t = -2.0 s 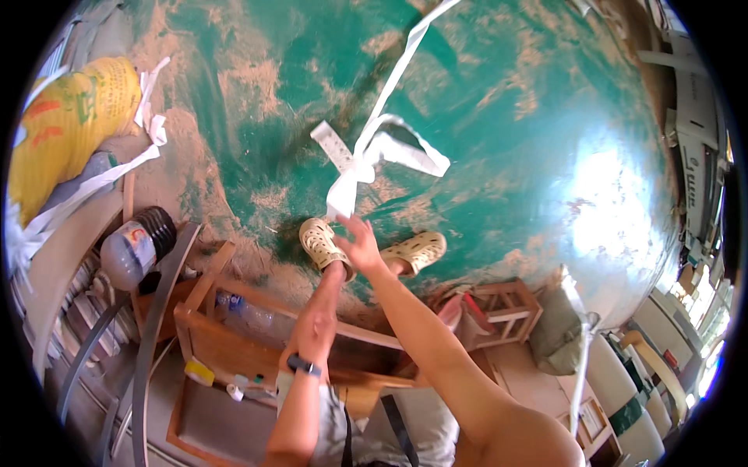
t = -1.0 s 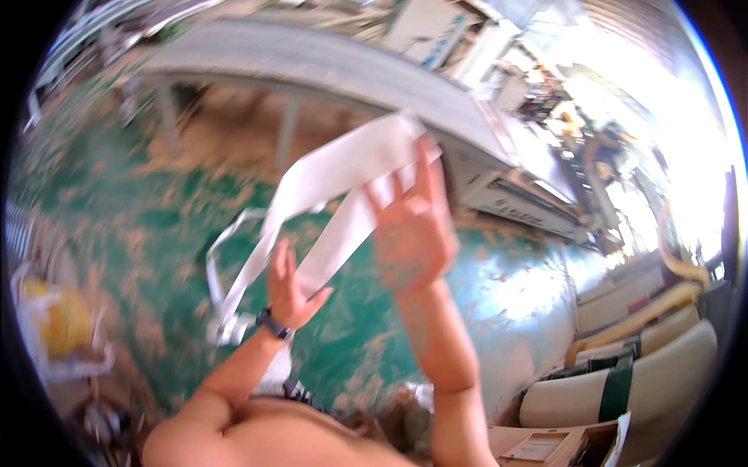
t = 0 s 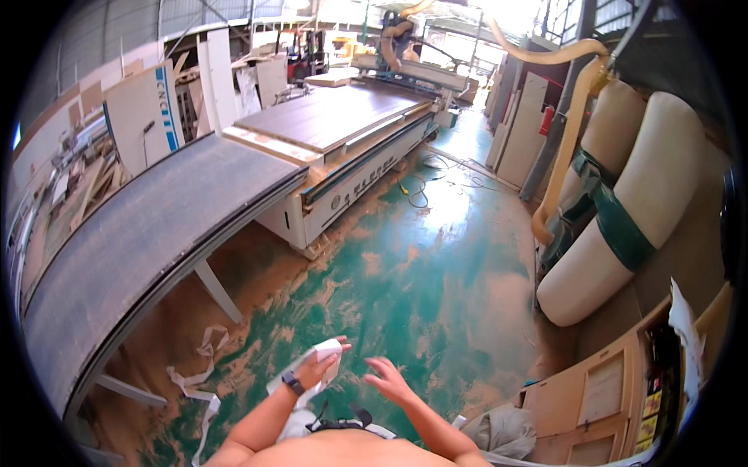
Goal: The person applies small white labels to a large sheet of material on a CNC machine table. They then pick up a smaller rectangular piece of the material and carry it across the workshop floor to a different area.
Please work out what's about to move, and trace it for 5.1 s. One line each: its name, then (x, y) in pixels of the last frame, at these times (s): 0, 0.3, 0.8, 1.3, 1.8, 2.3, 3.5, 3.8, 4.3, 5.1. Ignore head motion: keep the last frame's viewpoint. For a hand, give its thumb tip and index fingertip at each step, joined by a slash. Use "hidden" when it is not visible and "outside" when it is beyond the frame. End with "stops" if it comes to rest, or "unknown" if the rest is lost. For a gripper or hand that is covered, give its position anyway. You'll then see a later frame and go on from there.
long white label backing strip: (318, 355) (308, 297) (353, 201) (362, 167) (349, 158) (330, 224) (403, 171) (400, 168) (394, 170) (392, 148)
left hand: (336, 362)/(345, 347) (315, 294)/(326, 291) (359, 198)/(369, 206) (365, 163)/(368, 168) (320, 159)/(320, 163) (303, 168)/(298, 174) (323, 153)/(323, 157) (327, 151)/(330, 153) (321, 153)/(322, 157) (327, 142)/(330, 150)
right hand: (367, 378)/(368, 362) (326, 307)/(322, 305) (368, 228)/(363, 225) (371, 172)/(367, 171) (356, 160)/(353, 162) (409, 183)/(413, 186) (408, 173)/(409, 175) (401, 169)/(401, 172) (398, 171)/(398, 174) (398, 147)/(400, 145)

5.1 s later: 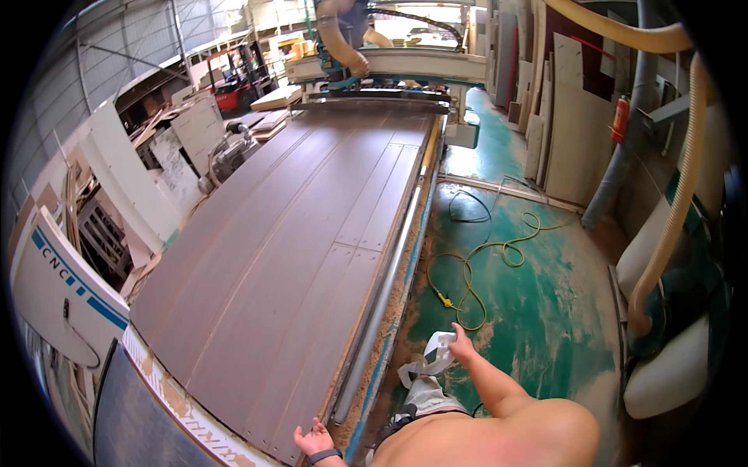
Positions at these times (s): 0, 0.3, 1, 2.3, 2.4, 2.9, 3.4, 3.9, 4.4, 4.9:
long white label backing strip: (438, 347) (427, 311) (399, 261) (391, 275) (389, 274) (393, 281) (411, 300) (417, 363) (388, 329) (395, 287)
left hand: (294, 427)/(308, 420) (295, 431)/(310, 430) (310, 416)/(316, 417) (321, 401)/(319, 402) (319, 403)/(317, 405) (315, 413)/(313, 412) (308, 428)/(307, 426) (348, 415)/(349, 410) (395, 340)/(386, 330) (404, 309)/(401, 307)
right hand: (453, 345)/(453, 327) (438, 301)/(432, 301) (393, 239)/(397, 232) (375, 249)/(373, 254) (374, 249)/(371, 252) (385, 264)/(368, 265) (406, 289)/(388, 281) (425, 357)/(411, 357) (408, 318)/(380, 308) (392, 262)/(381, 251)

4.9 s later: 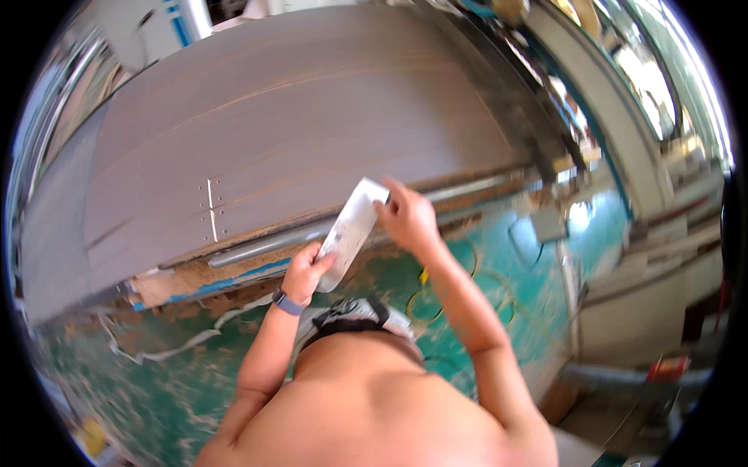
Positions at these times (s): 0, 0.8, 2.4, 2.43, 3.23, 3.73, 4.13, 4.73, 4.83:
long white label backing strip: (352, 231) (219, 339) (106, 361) (103, 361) (74, 323) (66, 296) (72, 313) (83, 308) (84, 305)
small white label: hidden (207, 270) (59, 275) stops
small white label: hidden hidden hidden hidden (106, 236) (56, 260) stops
left hand: (334, 257)/(337, 251) (216, 350)/(217, 343) (106, 368)/(105, 360) (103, 368)/(102, 361) (72, 324)/(75, 326) (63, 296)/(66, 302) (69, 306)/(71, 304) (80, 305)/(80, 309) (81, 303)/(81, 308)
right hand: (378, 210)/(386, 188) (211, 263)/(215, 262) (86, 321)/(89, 323) (82, 320)/(85, 320) (114, 234)/(117, 233) (73, 293)/(73, 286) (65, 303)/(66, 301) (148, 238)/(153, 235) (151, 240)/(157, 234)

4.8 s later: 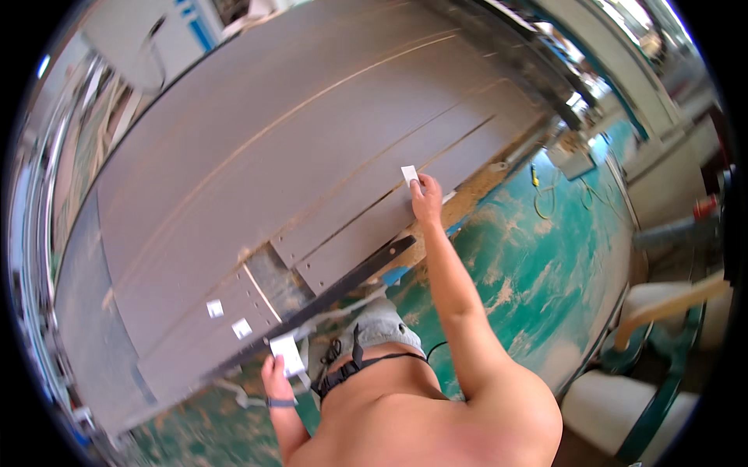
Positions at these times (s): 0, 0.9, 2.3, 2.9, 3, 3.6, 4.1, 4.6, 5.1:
long white label backing strip: (286, 355) (322, 329) (304, 366) (311, 307) (328, 302) (415, 233) (464, 212) (482, 190) (467, 247)
small white label: (409, 175) hidden (281, 300) stops
small white label: hidden (322, 246) (317, 228) stops
small white label: hidden hidden hidden hidden hidden hidden hidden (485, 87) (497, 109)
left hand: (279, 356)/(282, 364) (320, 339)/(320, 332) (300, 375)/(298, 369) (309, 323)/(309, 316) (323, 319)/(324, 317) (407, 235)/(406, 228) (458, 215)/(455, 206) (483, 204)/(477, 192) (469, 257)/(468, 254)
right hand: (407, 188)/(409, 180) (316, 260)/(316, 259) (322, 254)/(322, 230) (320, 310)/(307, 292) (335, 294)/(329, 277) (447, 171)/(446, 169) (488, 114)/(485, 114) (488, 92)/(484, 91) (496, 113)/(496, 111)

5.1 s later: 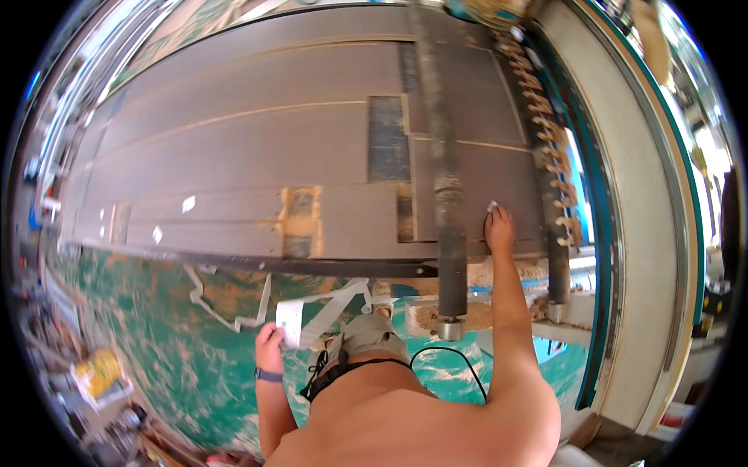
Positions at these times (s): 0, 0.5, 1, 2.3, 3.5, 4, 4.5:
long white label backing strip: (290, 322) (238, 331) (237, 333) (232, 268) (251, 228) (276, 224) (282, 236)
small white label: (492, 207) (441, 216) stops
small white label: hidden hidden hidden (331, 102) (408, 121) stops
left hand: (280, 331)/(283, 329) (227, 342)/(222, 329) (240, 342)/(237, 330) (224, 264)/(225, 261) (242, 222)/(241, 214) (275, 225)/(278, 220) (276, 232)/(278, 225)
right hand: (490, 212)/(495, 209) (406, 152)/(410, 118) (243, 341)/(233, 320) (354, 111)/(358, 98) (350, 164)/(353, 156) (287, 202)/(289, 188) (329, 127)/(331, 132)

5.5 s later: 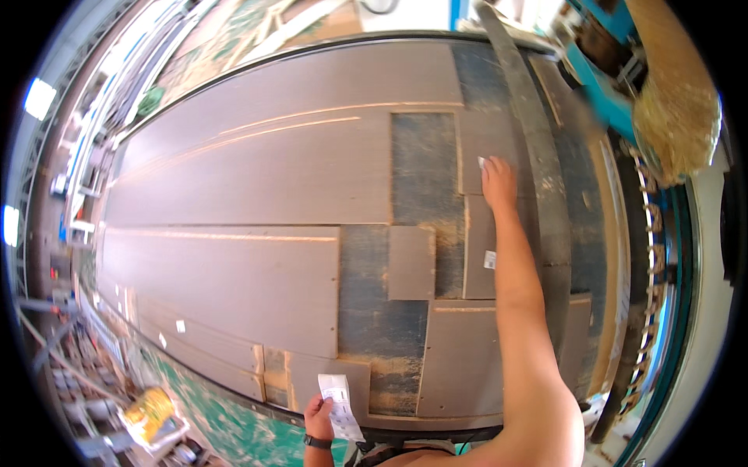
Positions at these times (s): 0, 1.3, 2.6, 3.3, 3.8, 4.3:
long white label backing strip: (339, 405) (186, 438) (115, 349) (113, 302) (118, 315) (107, 304)
small white label: (482, 162) outside hidden hidden hidden hidden
left hand: (330, 401)/(331, 395) (190, 439)/(187, 431) (147, 378)/(150, 379) (103, 292)/(103, 291) (100, 277)/(101, 277) (107, 279)/(108, 278)
right hand: (482, 169)/(489, 159) (184, 442)/(174, 431) (112, 346)/(113, 342) (107, 291)/(111, 285) (114, 317)/(116, 313) (102, 302)/(106, 297)

